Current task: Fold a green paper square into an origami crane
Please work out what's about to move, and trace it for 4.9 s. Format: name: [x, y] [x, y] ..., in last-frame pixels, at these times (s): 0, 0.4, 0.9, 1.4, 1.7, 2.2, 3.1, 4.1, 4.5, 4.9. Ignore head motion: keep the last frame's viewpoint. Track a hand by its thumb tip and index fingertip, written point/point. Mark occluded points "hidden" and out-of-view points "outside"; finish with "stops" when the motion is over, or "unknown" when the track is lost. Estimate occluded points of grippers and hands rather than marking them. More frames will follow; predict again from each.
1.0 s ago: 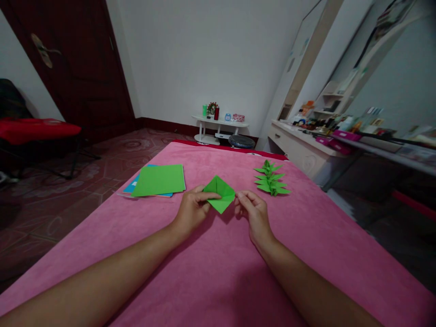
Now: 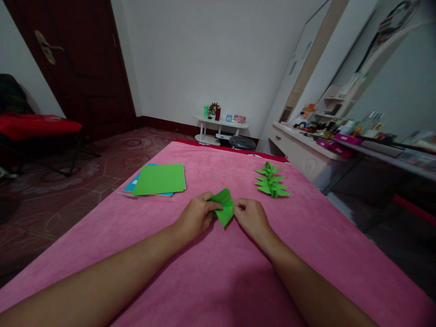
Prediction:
left hand: [212, 211]/[225, 211] [211, 210]/[224, 211] [210, 212]/[225, 212] [212, 212]/[228, 211] [214, 209]/[229, 206] [223, 217]/[230, 218] [216, 209]/[227, 209] [215, 212]/[229, 211] [224, 208]/[228, 204] [225, 211]/[229, 207]
right hand: [237, 208]/[235, 214] [231, 207]/[229, 211] [231, 210]/[227, 213] [234, 206]/[232, 211] [235, 200]/[235, 207] [234, 208]/[234, 213] [234, 207]/[232, 210] [232, 201]/[234, 212] [232, 198]/[231, 199] [232, 204]/[229, 205]

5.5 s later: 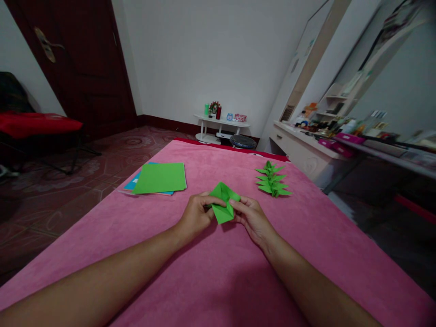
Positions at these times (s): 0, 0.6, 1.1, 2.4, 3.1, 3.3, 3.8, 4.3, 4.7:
left hand: [222, 208]/[229, 206] [218, 209]/[227, 208] [224, 212]/[235, 206] [223, 207]/[228, 200] [220, 208]/[220, 203] [220, 207]/[222, 206] [221, 209]/[222, 214] [220, 204]/[222, 208] [216, 206]/[224, 210]
right hand: [231, 201]/[227, 203] [233, 201]/[229, 200] [231, 202]/[230, 204] [236, 195]/[232, 198] [229, 211]/[223, 207] [227, 212]/[221, 209] [223, 216]/[221, 214] [228, 204]/[230, 207] [226, 206]/[231, 205]

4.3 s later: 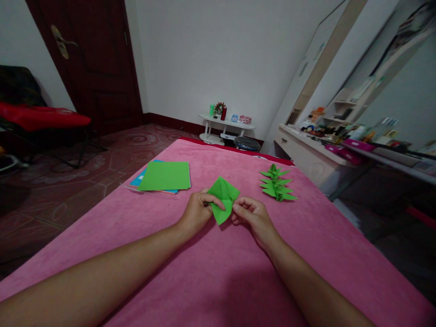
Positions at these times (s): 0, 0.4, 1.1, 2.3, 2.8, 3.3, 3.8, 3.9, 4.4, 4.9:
partly folded green origami paper: [223, 200] [223, 201] [225, 204] [229, 210] [233, 206] [236, 202] [224, 212] stops
left hand: [225, 205]/[227, 209] [220, 207]/[228, 211] [223, 211]/[230, 216] [228, 216]/[236, 219] [220, 200]/[225, 191] [224, 194]/[226, 188] [231, 213]/[228, 203] [233, 211]/[229, 205] [231, 206]/[226, 206] [228, 198]/[227, 206]
right hand: [233, 205]/[234, 209] [231, 207]/[236, 206] [233, 205]/[232, 205] [235, 203]/[237, 207] [239, 202]/[241, 205] [243, 198]/[245, 203] [231, 206]/[232, 210] [230, 206]/[230, 211] [229, 208]/[229, 213] [228, 209]/[228, 213]

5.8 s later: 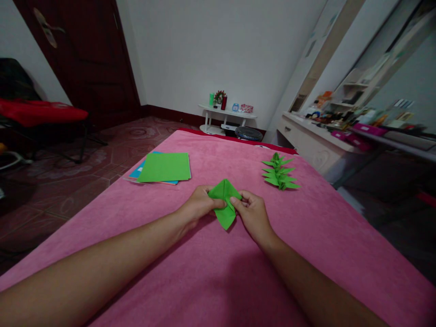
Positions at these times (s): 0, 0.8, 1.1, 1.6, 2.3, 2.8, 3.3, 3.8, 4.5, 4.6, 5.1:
partly folded green origami paper: [225, 202] [225, 206] [224, 202] [237, 189] [236, 195] [237, 199] [237, 201] [236, 201] [235, 203] stops
left hand: [230, 204]/[229, 199] [232, 208]/[228, 206] [232, 203]/[227, 202] [219, 178]/[221, 183] [226, 185]/[226, 191] [229, 191]/[233, 192] [232, 196]/[232, 199] [232, 195]/[230, 199] [233, 194]/[230, 198] stops
right hand: [231, 199]/[230, 201] [233, 197]/[232, 201] [227, 200]/[229, 199] [242, 189]/[242, 192] [234, 194]/[237, 199] [233, 197]/[232, 196] [231, 199]/[235, 204] [232, 199]/[235, 204] [232, 197]/[231, 201] [233, 196]/[230, 198] [235, 193]/[230, 201]

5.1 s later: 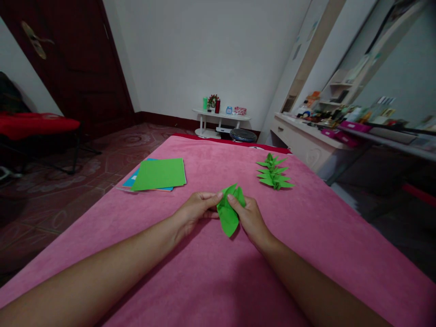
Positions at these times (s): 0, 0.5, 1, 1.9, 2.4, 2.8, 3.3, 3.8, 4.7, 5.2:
partly folded green origami paper: [230, 209] [229, 211] [227, 210] [226, 211] [224, 217] [223, 223] [231, 206] [231, 209] [231, 214] [218, 185]
left hand: [226, 194]/[227, 202] [224, 193]/[226, 202] [227, 197]/[226, 203] [225, 197]/[224, 202] [229, 199]/[227, 204] [228, 199]/[226, 206] [224, 191]/[225, 197] [227, 203]/[223, 204] [232, 214]/[226, 215] [221, 191]/[217, 188]
right hand: [229, 196]/[225, 205] [226, 199]/[224, 207] [226, 199]/[225, 207] [224, 202]/[221, 207] [221, 209]/[222, 217] [219, 215]/[221, 223] [229, 200]/[228, 206] [229, 200]/[230, 209] [226, 205]/[227, 208] [229, 194]/[231, 195]

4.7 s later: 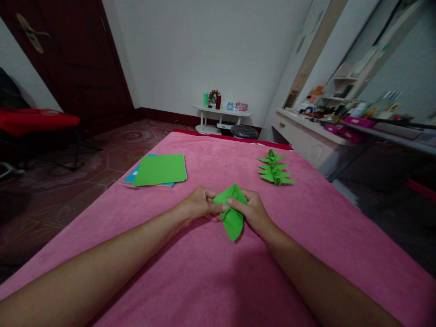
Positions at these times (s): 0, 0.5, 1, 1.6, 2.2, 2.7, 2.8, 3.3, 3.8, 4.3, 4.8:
partly folded green origami paper: [232, 209] [219, 180] [215, 183] [221, 199] [220, 215] [220, 216] [220, 216] [223, 216] stops
left hand: [233, 209]/[227, 210] [222, 186]/[218, 183] [220, 188]/[210, 179] [225, 202]/[226, 197] [213, 213]/[224, 209] [210, 215]/[226, 216] [209, 216]/[227, 217] [209, 216]/[223, 218] [220, 221]/[221, 221] stops
right hand: [227, 200]/[228, 203] [230, 189]/[232, 190] [226, 198]/[229, 184] [236, 197]/[229, 193] [231, 208]/[221, 207] [233, 224]/[226, 215] [231, 224]/[224, 219] [233, 222]/[229, 222] [234, 218]/[230, 220] [240, 217]/[236, 220] [241, 218]/[239, 221]

